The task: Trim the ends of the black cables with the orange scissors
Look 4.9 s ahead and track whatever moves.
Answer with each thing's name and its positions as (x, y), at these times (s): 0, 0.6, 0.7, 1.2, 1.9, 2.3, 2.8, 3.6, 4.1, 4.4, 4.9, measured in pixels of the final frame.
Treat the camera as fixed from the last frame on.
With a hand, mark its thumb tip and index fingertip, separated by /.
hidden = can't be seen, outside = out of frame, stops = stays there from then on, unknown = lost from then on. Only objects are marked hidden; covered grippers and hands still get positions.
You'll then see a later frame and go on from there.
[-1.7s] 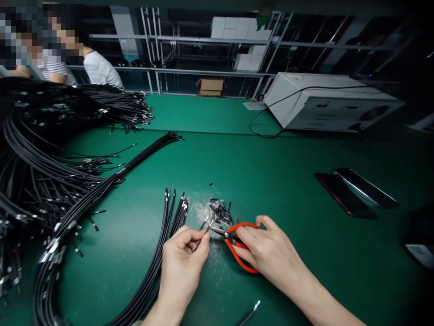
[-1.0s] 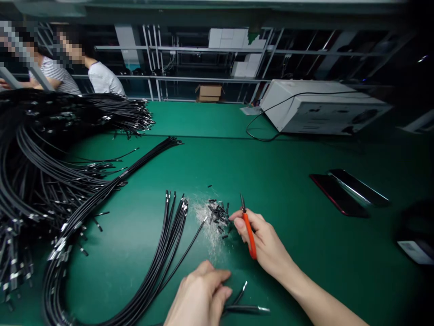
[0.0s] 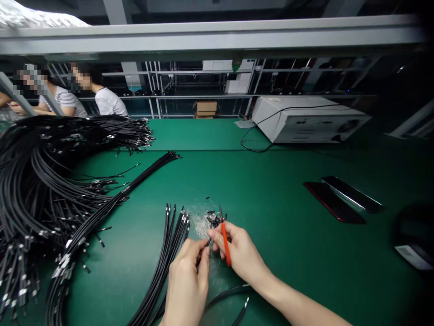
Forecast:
orange-handled scissors: (224, 240) (216, 243) (214, 247) (233, 239) (229, 245) (229, 247) (232, 249) (233, 245) (234, 243) (234, 242) (236, 239)
black cable with metal tip: (207, 244) (204, 248) (202, 254) (200, 238) (201, 240) (202, 240) (206, 243) (211, 249) (210, 246) (216, 252) (204, 238)
left hand: (205, 247)/(212, 246) (206, 249)/(212, 252) (206, 251)/(214, 256) (204, 234)/(203, 233) (206, 236)/(204, 237) (207, 238)/(206, 238) (211, 244)/(207, 240) (217, 251)/(213, 256) (215, 248)/(213, 254) (218, 253)/(221, 262) (206, 240)/(206, 246)
right hand: (211, 230)/(215, 240) (219, 237)/(218, 247) (219, 240)/(217, 249) (226, 240)/(235, 239) (219, 244)/(234, 248) (229, 243)/(236, 246) (230, 247)/(239, 250) (214, 242)/(215, 249) (214, 239)/(215, 245) (220, 242)/(224, 257) (228, 238)/(235, 241)

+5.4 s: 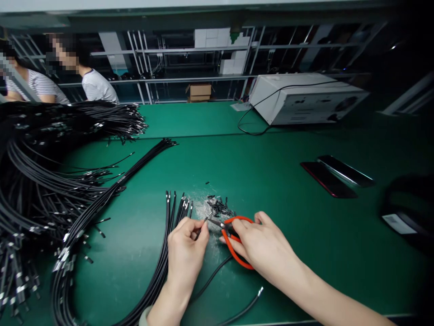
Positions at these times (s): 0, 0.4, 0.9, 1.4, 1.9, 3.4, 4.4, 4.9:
orange-handled scissors: (233, 235) (232, 235) (233, 218) (231, 224) (231, 224) (227, 227) (235, 228) (233, 227)
left hand: (205, 223)/(209, 229) (204, 225)/(208, 229) (209, 224)/(205, 220) (211, 226)/(206, 221) (211, 225)/(204, 221) (212, 229)/(210, 222) (213, 225)/(208, 219) (211, 223)/(207, 218)
right hand: (226, 233)/(239, 233) (230, 231)/(240, 234) (218, 212)/(225, 226) (213, 220)/(212, 225) (212, 221)/(212, 226) (211, 224)/(214, 224) (225, 232)/(238, 229) (223, 230)/(237, 228)

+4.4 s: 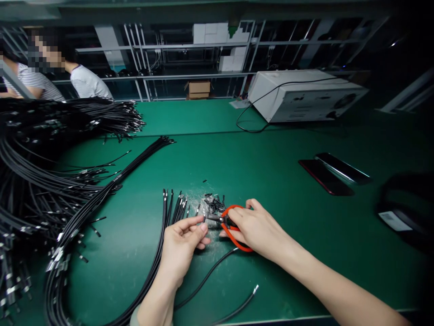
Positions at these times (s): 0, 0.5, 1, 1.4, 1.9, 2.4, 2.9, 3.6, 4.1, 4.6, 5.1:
orange-handled scissors: (231, 225) (230, 225) (229, 224) (235, 218) (216, 224) (226, 215) (227, 214) (220, 222) (215, 227) (217, 242) (239, 233)
black cable with metal tip: (204, 220) (203, 219) (204, 219) (208, 224) (224, 264) stops
black cable with metal tip: (197, 213) (197, 213) (197, 213) (197, 213) (197, 213) (206, 232) (212, 226) (208, 227) (207, 232) (210, 234) (205, 227)
left hand: (209, 223)/(204, 217) (207, 221)/(203, 216) (208, 222)/(205, 218) (213, 229)/(213, 222) (198, 243)/(200, 242) (193, 246)/(193, 246) (208, 228)/(214, 228) (210, 228)/(214, 230) (206, 236)/(211, 240) (215, 227)/(216, 237) (211, 223)/(209, 222)
right hand: (221, 230)/(235, 227) (220, 228)/(234, 226) (224, 222)/(234, 223) (230, 215)/(243, 222) (207, 217)/(217, 229) (210, 211)/(214, 220) (215, 201)/(221, 215) (209, 215)/(220, 227) (219, 224)/(224, 235) (219, 231)/(224, 238) (227, 239)/(242, 230)

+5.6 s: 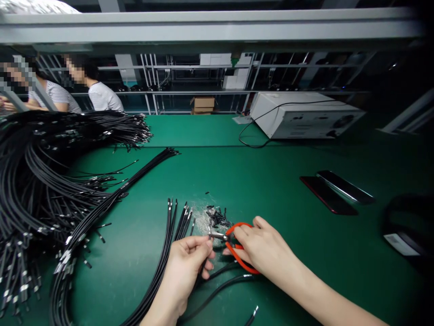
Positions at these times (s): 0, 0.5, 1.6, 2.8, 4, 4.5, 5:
black cable with metal tip: (209, 239) (208, 238) (211, 246) (209, 239) (209, 242) (212, 243) (214, 250)
left hand: (215, 239)/(214, 240) (214, 240)/(213, 238) (216, 248)/(217, 249) (213, 244)/(211, 239) (212, 245)/(212, 242) (213, 246)/(214, 243) (219, 249)/(222, 260)
right hand: (225, 246)/(240, 242) (226, 243)/(244, 243) (214, 236)/(214, 244) (227, 246)/(241, 245) (225, 247)/(242, 245) (228, 239)/(245, 246) (218, 243)/(217, 248)

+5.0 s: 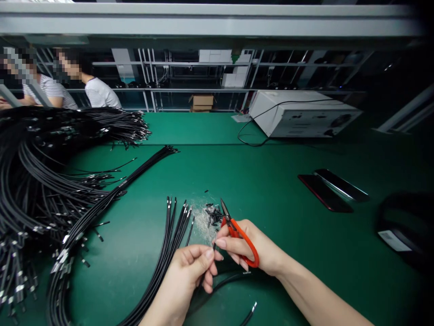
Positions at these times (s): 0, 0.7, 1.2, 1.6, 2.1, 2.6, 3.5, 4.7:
orange-handled scissors: (237, 235) (242, 232) (243, 261) (241, 257) (246, 253) (234, 249) (218, 244) (241, 258)
black cable with metal tip: (214, 248) (223, 250) (210, 241) (209, 241) (209, 241) (212, 244) (209, 245) (206, 246)
left hand: (219, 247)/(222, 257) (225, 254)/(225, 262) (213, 246)/(216, 257) (211, 248)/(214, 257) (212, 248)/(214, 251) (212, 256)/(216, 251) (208, 254)/(213, 253) (207, 250)/(212, 252)
right hand: (218, 241)/(217, 246) (227, 234)/(226, 242) (230, 259)/(246, 263) (236, 251)/(248, 260) (231, 242)/(244, 258) (215, 241)/(221, 250) (219, 243)/(221, 252) (239, 248)/(249, 260)

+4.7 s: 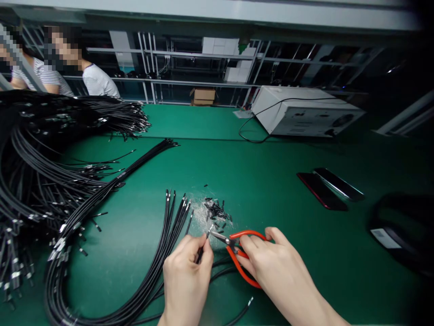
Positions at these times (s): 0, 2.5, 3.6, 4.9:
orange-handled scissors: (240, 251) (308, 239) (228, 208) (237, 228)
black cable with metal tip: (206, 238) (220, 253) stops
black cable with metal tip: (189, 224) (204, 233) (203, 232) (201, 230)
left hand: (206, 243)/(211, 244) (202, 240)/(206, 239) (205, 235)/(205, 239) (204, 229)/(201, 228)
right hand: (238, 241)/(248, 253) (244, 218)/(237, 218) (226, 209)/(226, 216) (226, 230)/(238, 232)

